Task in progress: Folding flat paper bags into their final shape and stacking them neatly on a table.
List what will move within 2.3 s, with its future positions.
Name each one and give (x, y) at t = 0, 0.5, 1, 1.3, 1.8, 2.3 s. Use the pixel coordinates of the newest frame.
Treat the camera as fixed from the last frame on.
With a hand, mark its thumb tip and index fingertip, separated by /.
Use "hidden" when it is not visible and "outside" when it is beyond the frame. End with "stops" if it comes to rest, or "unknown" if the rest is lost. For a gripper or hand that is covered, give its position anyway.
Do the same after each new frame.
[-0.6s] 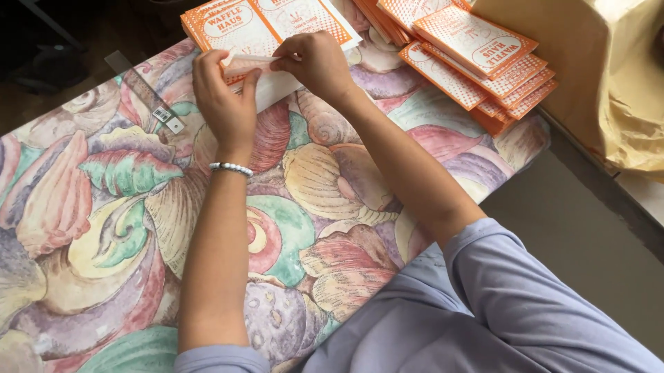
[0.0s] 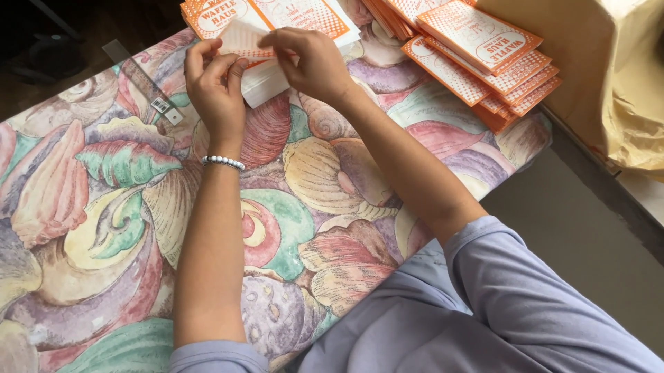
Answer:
left hand: (245, 55)/(240, 57) (266, 71)/(254, 61) (253, 59)/(257, 60) (253, 58)/(256, 61) (246, 60)/(214, 33) (247, 63)/(193, 19)
right hand: (284, 52)/(262, 45) (278, 30)/(278, 30) (262, 68)/(263, 59) (260, 61)/(268, 64) (268, 44)/(278, 51) (291, 18)/(285, 6)

